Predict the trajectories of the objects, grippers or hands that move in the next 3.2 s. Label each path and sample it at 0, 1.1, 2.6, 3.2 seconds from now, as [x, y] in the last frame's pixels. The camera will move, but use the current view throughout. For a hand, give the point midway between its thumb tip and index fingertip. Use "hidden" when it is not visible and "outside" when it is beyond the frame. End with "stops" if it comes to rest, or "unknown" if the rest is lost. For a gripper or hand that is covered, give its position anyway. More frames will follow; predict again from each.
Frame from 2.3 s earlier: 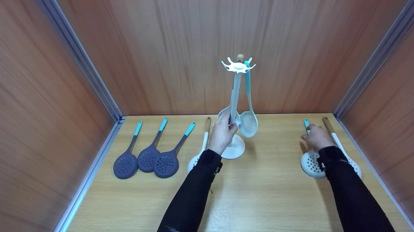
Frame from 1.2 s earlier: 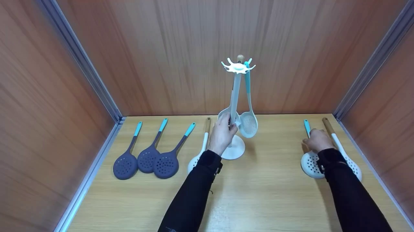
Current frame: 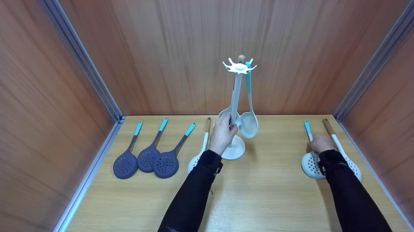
white skimmer with turquoise handle: [312, 154] [313, 151] [305, 136] [304, 133]
right hand: [307, 150] [308, 141] [298, 128] [297, 125]

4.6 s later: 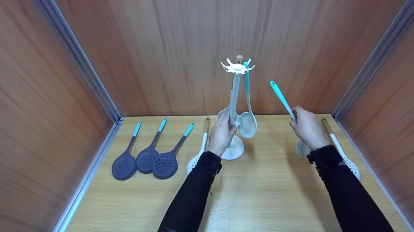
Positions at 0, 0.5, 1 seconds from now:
white skimmer with turquoise handle: [297, 124] [293, 120] [291, 116]

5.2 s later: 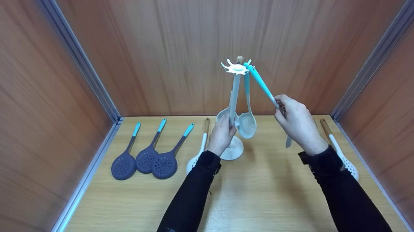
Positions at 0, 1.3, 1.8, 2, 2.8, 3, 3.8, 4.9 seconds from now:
white skimmer with turquoise handle: [278, 107] [270, 109] [266, 109] [265, 109] [260, 109] [259, 110] [255, 110] [254, 110]
right hand: [272, 106] [265, 109] [262, 109] [261, 110] [256, 112] [255, 112] [252, 113] [251, 116]

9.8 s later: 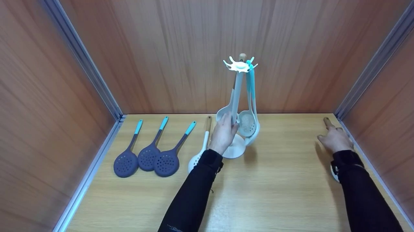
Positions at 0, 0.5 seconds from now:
right hand: [320, 126] [324, 135]

